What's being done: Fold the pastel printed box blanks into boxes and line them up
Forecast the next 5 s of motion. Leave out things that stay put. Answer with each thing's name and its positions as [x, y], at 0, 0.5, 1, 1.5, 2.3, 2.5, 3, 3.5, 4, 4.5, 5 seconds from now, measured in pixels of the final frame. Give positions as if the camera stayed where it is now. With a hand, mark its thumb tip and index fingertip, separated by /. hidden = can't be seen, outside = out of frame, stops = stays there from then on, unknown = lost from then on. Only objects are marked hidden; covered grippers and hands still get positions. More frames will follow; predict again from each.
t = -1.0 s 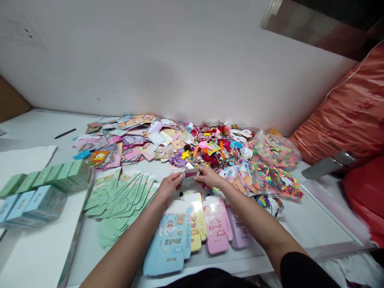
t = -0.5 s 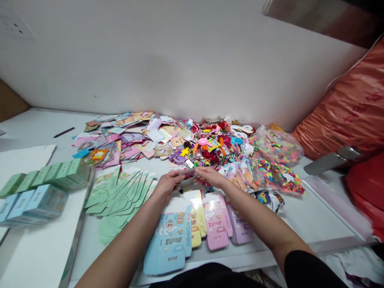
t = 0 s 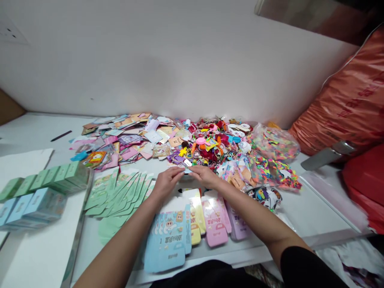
light blue printed box: [187, 177] [186, 176] [187, 163] [185, 179] [177, 185] [172, 186] [170, 199] [165, 204] [162, 203] [166, 198] [42, 206]
left hand: [184, 174]/[186, 171] [182, 177]/[186, 175] [180, 162]/[179, 157] [180, 172]/[181, 167] [173, 178]/[173, 168] [170, 176]/[169, 171] [164, 184]/[166, 179] [162, 189]/[165, 182] [157, 197]/[155, 186] [159, 193]/[160, 182] [41, 207]/[28, 201]
right hand: [189, 175]/[184, 171] [190, 176]/[184, 170] [181, 178]/[194, 151] [188, 191]/[189, 163] [174, 195]/[184, 163] [171, 196]/[180, 164] [173, 213]/[170, 178] [170, 212]/[169, 176] [166, 211]/[167, 177] [164, 208]/[170, 175] [153, 198]/[156, 175]

